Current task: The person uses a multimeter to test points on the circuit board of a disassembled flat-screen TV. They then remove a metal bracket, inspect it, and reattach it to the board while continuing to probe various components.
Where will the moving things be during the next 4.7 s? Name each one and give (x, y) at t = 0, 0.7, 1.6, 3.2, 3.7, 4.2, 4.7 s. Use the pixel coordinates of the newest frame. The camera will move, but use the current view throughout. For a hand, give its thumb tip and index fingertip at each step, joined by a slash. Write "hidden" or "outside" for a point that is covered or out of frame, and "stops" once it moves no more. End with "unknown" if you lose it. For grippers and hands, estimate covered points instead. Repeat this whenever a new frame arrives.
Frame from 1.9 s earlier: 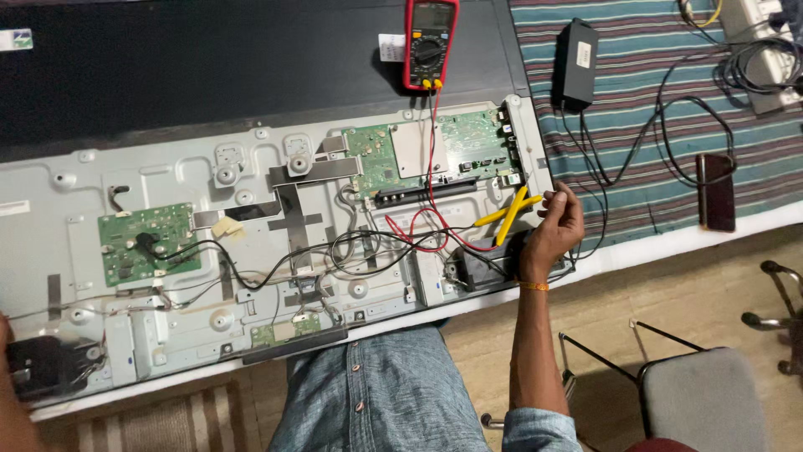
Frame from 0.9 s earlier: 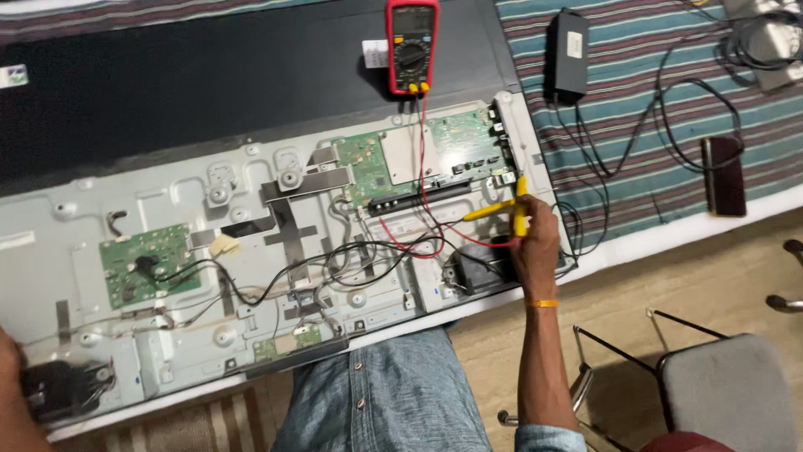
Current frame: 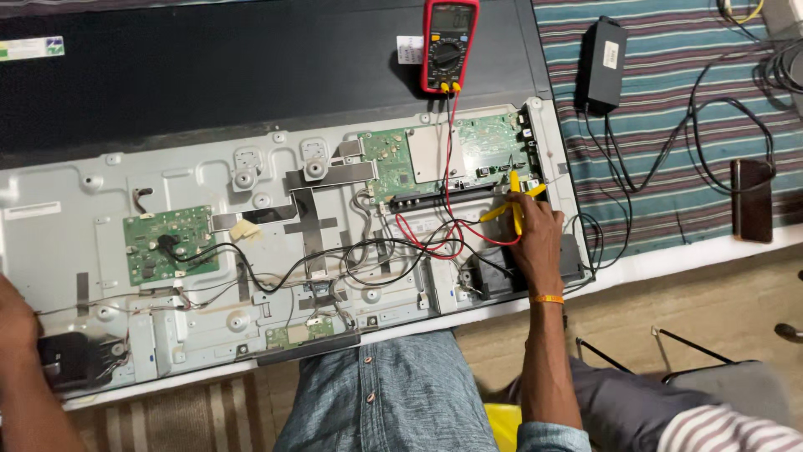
yellow probe with red lead: (516, 202) (511, 198) (347, 157) (542, 162) (539, 166) (533, 174) (535, 167)
yellow probe with black lead: (512, 205) (518, 202) (336, 167) (331, 174) stops
left hand: (2, 269)/(19, 275) (6, 283)/outside outside unknown
right hand: (508, 217)/(509, 197) (509, 216)/(507, 196) (329, 174)/(336, 158) (535, 153)/(539, 149) (533, 157)/(535, 155) (528, 163)/(530, 162) (530, 164)/(530, 161)

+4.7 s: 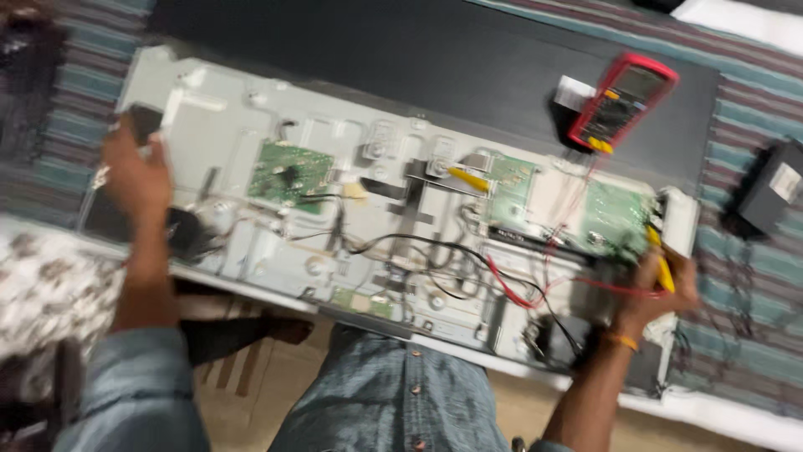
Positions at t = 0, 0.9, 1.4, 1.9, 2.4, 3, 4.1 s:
left hand: (161, 137)/(125, 114) (156, 139)/(119, 119) (155, 137)/(116, 114) (162, 139)/(129, 120) (160, 141)/(130, 123) (169, 139)/(134, 117) (165, 146)/(148, 139)

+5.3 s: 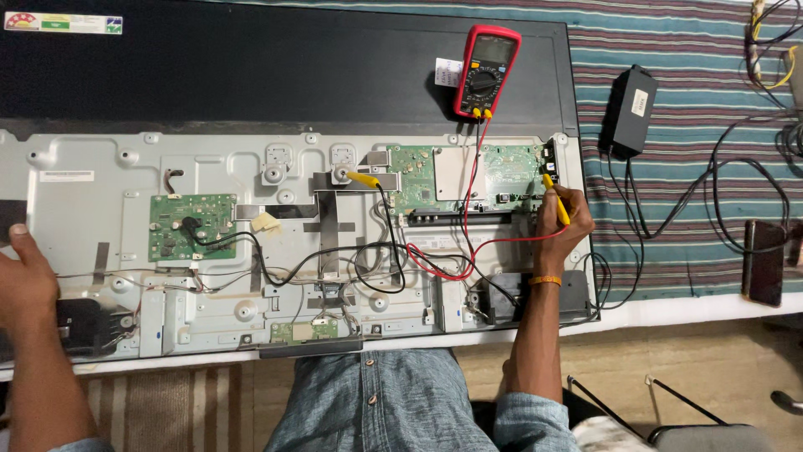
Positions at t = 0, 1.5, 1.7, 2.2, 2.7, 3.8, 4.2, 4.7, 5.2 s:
left hand: (22, 242)/(17, 254) (24, 238)/(25, 252) (23, 241)/(18, 253) (21, 238)/(29, 256) (18, 238)/(26, 258) (23, 244)/(16, 256) (21, 245)/(17, 255) (21, 239)/outside (18, 246)/outside

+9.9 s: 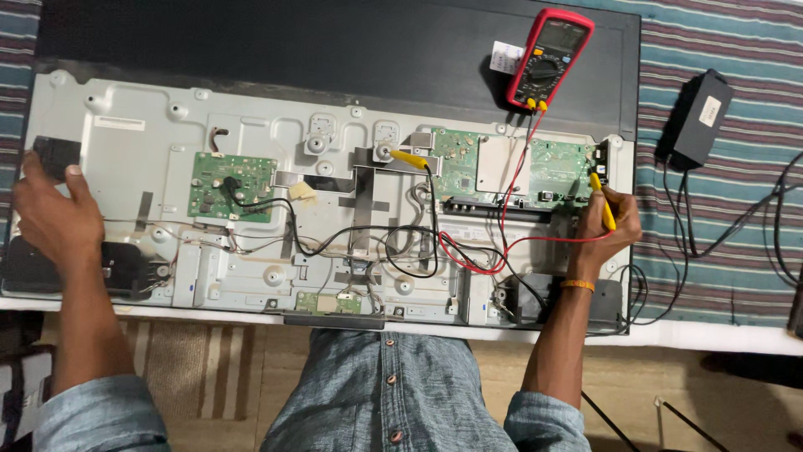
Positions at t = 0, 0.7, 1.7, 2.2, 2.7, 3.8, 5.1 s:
yellow probe with red lead: (604, 202) (602, 200) (594, 217) (515, 279) (529, 287) (438, 267) (438, 267)
black power cord with plug: (231, 185) (231, 185) (231, 185) (236, 195) (241, 206) (266, 218) (266, 218)
left hand: (74, 184)/(30, 166) (76, 179)/(31, 162) (63, 170)/(6, 155) (228, 177)/(208, 182) (235, 180)/(224, 185) (359, 201)/(351, 170) (429, 163)/(419, 155)
right hand: (602, 191)/(603, 193) (602, 191)/(604, 190) (590, 212)/(587, 205) (502, 271)/(506, 266) (516, 280)/(521, 274) (460, 249)/(457, 233) (434, 158)/(434, 135)

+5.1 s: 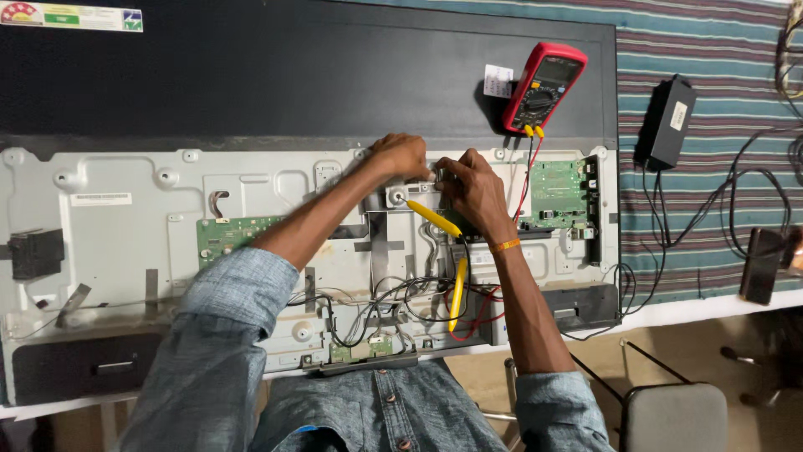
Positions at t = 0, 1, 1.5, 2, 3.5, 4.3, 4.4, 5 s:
flat silver and black ribbon cable: (350, 231) (346, 238) (368, 209) (321, 247) (298, 259) (304, 255) (303, 257) (329, 246)
left hand: (428, 182)/(416, 174) (425, 176)/(424, 172) (362, 217)/(362, 211) (269, 242)/(271, 230) (288, 252)/(286, 228) (287, 252)/(283, 230) (289, 251)/(284, 231) (327, 239)/(319, 237)
right hand: (440, 185)/(440, 163) (449, 187)/(449, 158) (434, 176)/(432, 169) (434, 155)/(437, 150) (305, 251)/(298, 227) (316, 256)/(310, 231) (318, 258)/(310, 236) (353, 263)/(350, 233)

